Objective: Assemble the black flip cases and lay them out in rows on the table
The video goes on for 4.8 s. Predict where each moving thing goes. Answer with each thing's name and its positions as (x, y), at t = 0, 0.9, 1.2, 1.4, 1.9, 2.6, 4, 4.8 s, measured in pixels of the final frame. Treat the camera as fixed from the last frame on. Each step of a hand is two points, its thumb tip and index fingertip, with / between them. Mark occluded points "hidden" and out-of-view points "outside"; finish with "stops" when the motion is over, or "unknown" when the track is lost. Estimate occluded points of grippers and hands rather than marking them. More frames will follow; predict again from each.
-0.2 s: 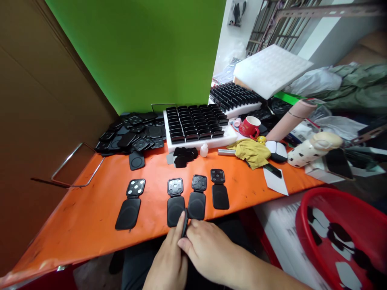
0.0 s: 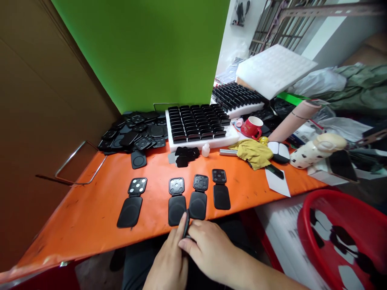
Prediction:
black flip case: (186, 226) (188, 226) (182, 228) (184, 227) (182, 234) (175, 235) (176, 249) (170, 256)
slim metal tool: hidden hidden hidden (188, 235) hidden hidden (198, 261) (196, 274)
left hand: (182, 246)/(185, 216) (183, 243)/(186, 213) (179, 241)/(181, 212) (183, 242)/(182, 214) (185, 243)/(183, 218) (178, 239)/(182, 225) (165, 261)/(181, 238) (173, 256)/(179, 240)
right hand: (183, 240)/(182, 240) (189, 232)/(181, 234) (186, 236)/(178, 236) (182, 239)/(182, 240) (191, 215)/(187, 230) (184, 225)/(183, 243) (184, 235)/(185, 250) (185, 245)/(182, 254)

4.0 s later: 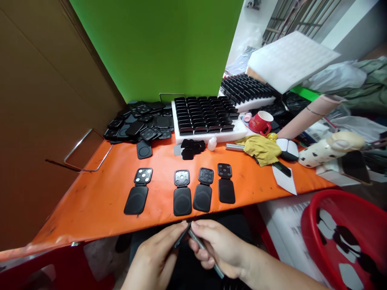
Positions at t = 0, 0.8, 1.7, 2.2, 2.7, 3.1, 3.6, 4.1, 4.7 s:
black flip case: (181, 238) (176, 243) (161, 191) (158, 189) stops
black flip case: (182, 193) (182, 193) (182, 193) (184, 193) (190, 203) (191, 204) (191, 206) (188, 206) (192, 214)
slim metal tool: (204, 251) (203, 263) (204, 244) (200, 217) (197, 198) (198, 206) (201, 207) hidden hidden
left hand: (172, 248)/(188, 228) (180, 244)/(186, 229) (163, 174)/(161, 162) (188, 196)/(175, 173) (193, 214)/(196, 198) (192, 220)/(196, 202) (191, 218)/(192, 197) (192, 216)/(188, 194) (194, 226)/(191, 199)
right hand: (191, 225)/(192, 239) (192, 234)/(188, 243) (199, 214)/(193, 232) (201, 215)/(194, 226) (200, 200)/(197, 203) (191, 214)/(198, 211) (191, 214)/(198, 215) (193, 209)/(195, 214) (197, 202)/(194, 213)

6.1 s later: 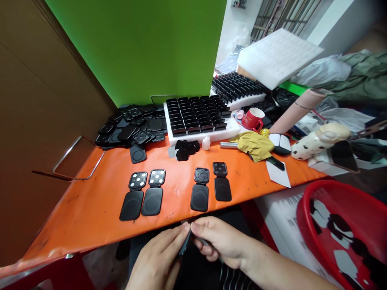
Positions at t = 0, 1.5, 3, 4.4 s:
black flip case: (185, 242) (174, 192) (170, 193) (170, 193)
black flip case: (200, 190) (200, 190) (205, 192) (203, 200)
slim metal tool: (203, 241) (207, 227) hidden (207, 212)
left hand: (174, 252)/(192, 229) (174, 175)/(171, 163) (199, 210)/(204, 187) (197, 221)/(199, 194)
right hand: (191, 227)/(194, 239) (204, 200)/(196, 213) (209, 194)/(206, 198) (201, 214)/(203, 218)

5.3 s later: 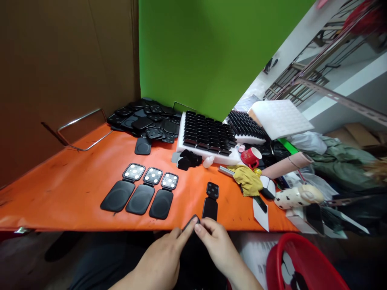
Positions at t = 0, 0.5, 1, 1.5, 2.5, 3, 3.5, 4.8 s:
black flip case: (190, 225) (187, 222) (200, 239) (192, 221) (186, 199) stops
black flip case: (210, 202) (210, 202) (210, 202) (210, 202) (210, 202) (213, 209) (197, 214) (199, 213)
slim metal tool: (202, 225) (204, 223) (210, 243) (203, 240) (219, 217) (225, 210) hidden hidden
left hand: (173, 253)/(194, 221) (190, 229)/(199, 213) (184, 254)/(212, 230) (196, 222)/(200, 219) (191, 184)/(193, 170) (209, 214)/(204, 197) (202, 206)/(205, 201) (196, 227)/(201, 203)
right hand: (197, 224)/(196, 234) (204, 217)/(198, 224) (207, 225)/(205, 238) (201, 226)/(197, 236) unknown

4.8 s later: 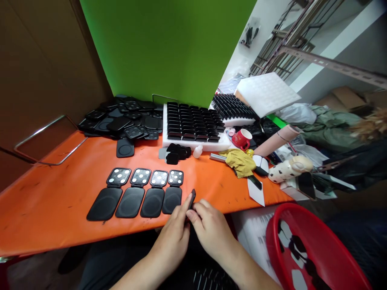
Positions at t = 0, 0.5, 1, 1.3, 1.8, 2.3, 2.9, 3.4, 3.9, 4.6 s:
black flip case: (190, 205) (188, 210) (188, 211) (189, 213) (178, 226) (182, 236) (181, 236) (194, 210) (190, 199) (191, 191)
slim metal tool: hidden (195, 218) hidden hidden hidden hidden (197, 242) (210, 212) (206, 196) (199, 173)
left hand: (189, 219)/(191, 195) (190, 228)/(191, 203) (177, 239)/(188, 208) (183, 235)/(190, 212) (179, 228)/(188, 217) (174, 241)/(190, 226) (181, 241)/(193, 227) (197, 216)/(205, 207) (190, 188)/(189, 178) (186, 206)/(191, 191)
right hand: (190, 212)/(191, 219) (187, 214)/(188, 222) (192, 209)/(191, 220) (191, 211)/(192, 221) (190, 216)/(188, 232) (188, 221)/(188, 235) (191, 225)/(189, 233) (209, 211)/(209, 220) (196, 193)/(197, 192) (195, 175)/(197, 169)

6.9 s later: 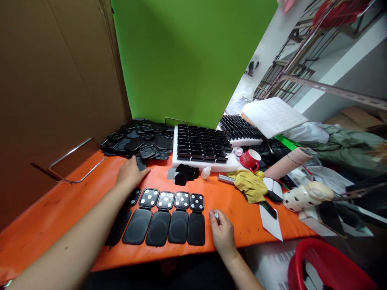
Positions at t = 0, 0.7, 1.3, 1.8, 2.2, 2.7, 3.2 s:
black flip case: (140, 163) (142, 208) (185, 232) (189, 237) (188, 236) (187, 255) (191, 247)
slim metal tool: (216, 216) (220, 210) (195, 225) (196, 238) (197, 241) (199, 244) (200, 248)
left hand: (148, 168)/(135, 156) (144, 202)/(155, 195) (183, 247)/(187, 218) (188, 256)/(191, 225) (185, 254)/(185, 223) (185, 281)/(184, 231) (174, 280)/(190, 241)
right hand: (212, 214)/(210, 214) (219, 213)/(216, 209) (196, 228)/(191, 230) (188, 242)/(195, 247) (187, 245)/(188, 254) (195, 235)/(190, 248) (192, 248)/(198, 262)

